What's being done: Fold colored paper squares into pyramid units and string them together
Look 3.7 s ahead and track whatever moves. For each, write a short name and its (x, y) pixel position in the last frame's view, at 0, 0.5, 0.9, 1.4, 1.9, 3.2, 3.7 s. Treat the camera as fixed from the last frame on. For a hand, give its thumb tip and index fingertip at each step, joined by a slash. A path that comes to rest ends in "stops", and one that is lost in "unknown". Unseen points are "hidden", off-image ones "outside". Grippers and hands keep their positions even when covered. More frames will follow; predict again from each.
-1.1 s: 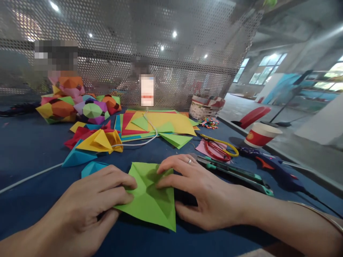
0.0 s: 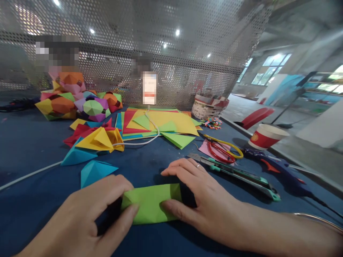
green paper square: (152, 203) (154, 213) (151, 205) (153, 202) (153, 204) (153, 208) (155, 209)
right hand: (161, 203)/(162, 186) (159, 211)/(172, 205) (158, 201)/(166, 206) (160, 198)/(177, 209) (162, 195)/(178, 209) (162, 201)/(173, 203) (161, 199)/(173, 202)

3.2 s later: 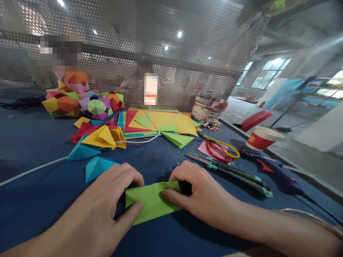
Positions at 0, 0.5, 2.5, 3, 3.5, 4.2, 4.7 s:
green paper square: (153, 201) (156, 201) (153, 198) (154, 203) (155, 203) (147, 208) (154, 207)
left hand: (137, 195)/(140, 193) (128, 203)/(155, 213) (130, 240)/(149, 231) unknown
right hand: (162, 195)/(172, 197) (161, 194)/(172, 196) (171, 224)/(156, 225) (196, 218)/(178, 223) (195, 212)/(182, 224) (145, 244)/(169, 226) (176, 223)/(203, 210)

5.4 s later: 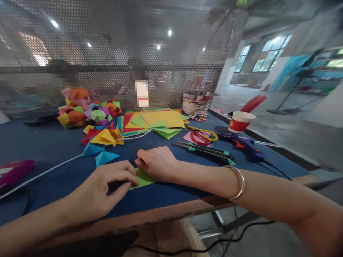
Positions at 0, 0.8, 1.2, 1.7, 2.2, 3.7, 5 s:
green paper square: (143, 178) (143, 175) (144, 176) (138, 177) (139, 177) (142, 140) (141, 139)
left hand: (131, 180)/(138, 189) (144, 186)/(131, 192) (141, 188)/(129, 195) (126, 191)/(116, 198) (117, 194)/(103, 203) unknown
right hand: (136, 161)/(139, 160) (140, 161)/(139, 159) (140, 162)/(139, 159) (139, 163)/(139, 161) (140, 164)/(141, 163) (144, 141)/(149, 146) (149, 133)/(151, 136)

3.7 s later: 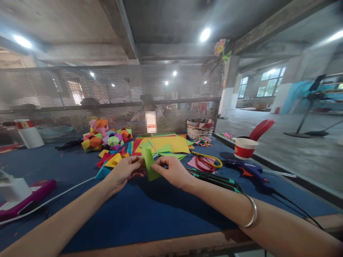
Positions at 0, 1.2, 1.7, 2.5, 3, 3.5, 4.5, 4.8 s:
green paper square: (150, 164) (149, 163) (147, 160) (151, 161) (151, 162) (151, 164) (143, 198) (143, 198)
right hand: (151, 166)/(155, 171) (155, 158)/(157, 161) (152, 170)/(154, 164) (153, 159)/(158, 156) (151, 156)/(157, 161) (153, 158)/(164, 165) (149, 196)/(154, 193) (149, 197)/(155, 194)

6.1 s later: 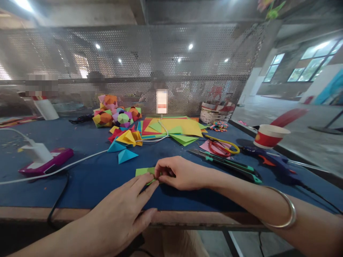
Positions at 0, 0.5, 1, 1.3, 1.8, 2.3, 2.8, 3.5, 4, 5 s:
green paper square: (148, 175) (156, 175) (152, 174) (152, 176) (153, 175) (154, 173) (151, 175) (152, 176) (154, 177) (147, 177)
left hand: (152, 203)/(161, 183) (152, 205)/(161, 186) (152, 204)/(160, 185) (135, 208)/(144, 188) (149, 182)/(134, 193) (147, 191)/(138, 190) (139, 188)/(132, 188) (125, 192)/(116, 193) (159, 179)/(150, 176) (142, 190)/(154, 180)
right hand: (161, 181)/(157, 181) (172, 184)/(169, 173) (159, 185)/(162, 181) (161, 184)/(164, 181) (163, 183)/(166, 180) (165, 183)/(166, 181) (165, 183)/(166, 181) (165, 183)/(165, 180) (164, 184)/(166, 180) (150, 189)/(164, 187)

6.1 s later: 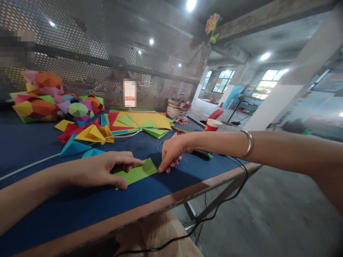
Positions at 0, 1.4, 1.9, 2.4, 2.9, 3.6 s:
green paper square: (137, 173) (131, 168) (135, 139) (128, 149) (131, 165) (145, 162)
left hand: (129, 185)/(146, 165) (137, 152)/(139, 152) (124, 126)/(135, 141) (126, 137)/(127, 141) (136, 152)/(133, 148) (143, 169)/(145, 176)
right hand: (155, 181)/(168, 172) (142, 149)/(143, 150) (144, 134)/(150, 136) (151, 139)/(144, 134) (146, 169)/(134, 173) (150, 173)/(153, 176)

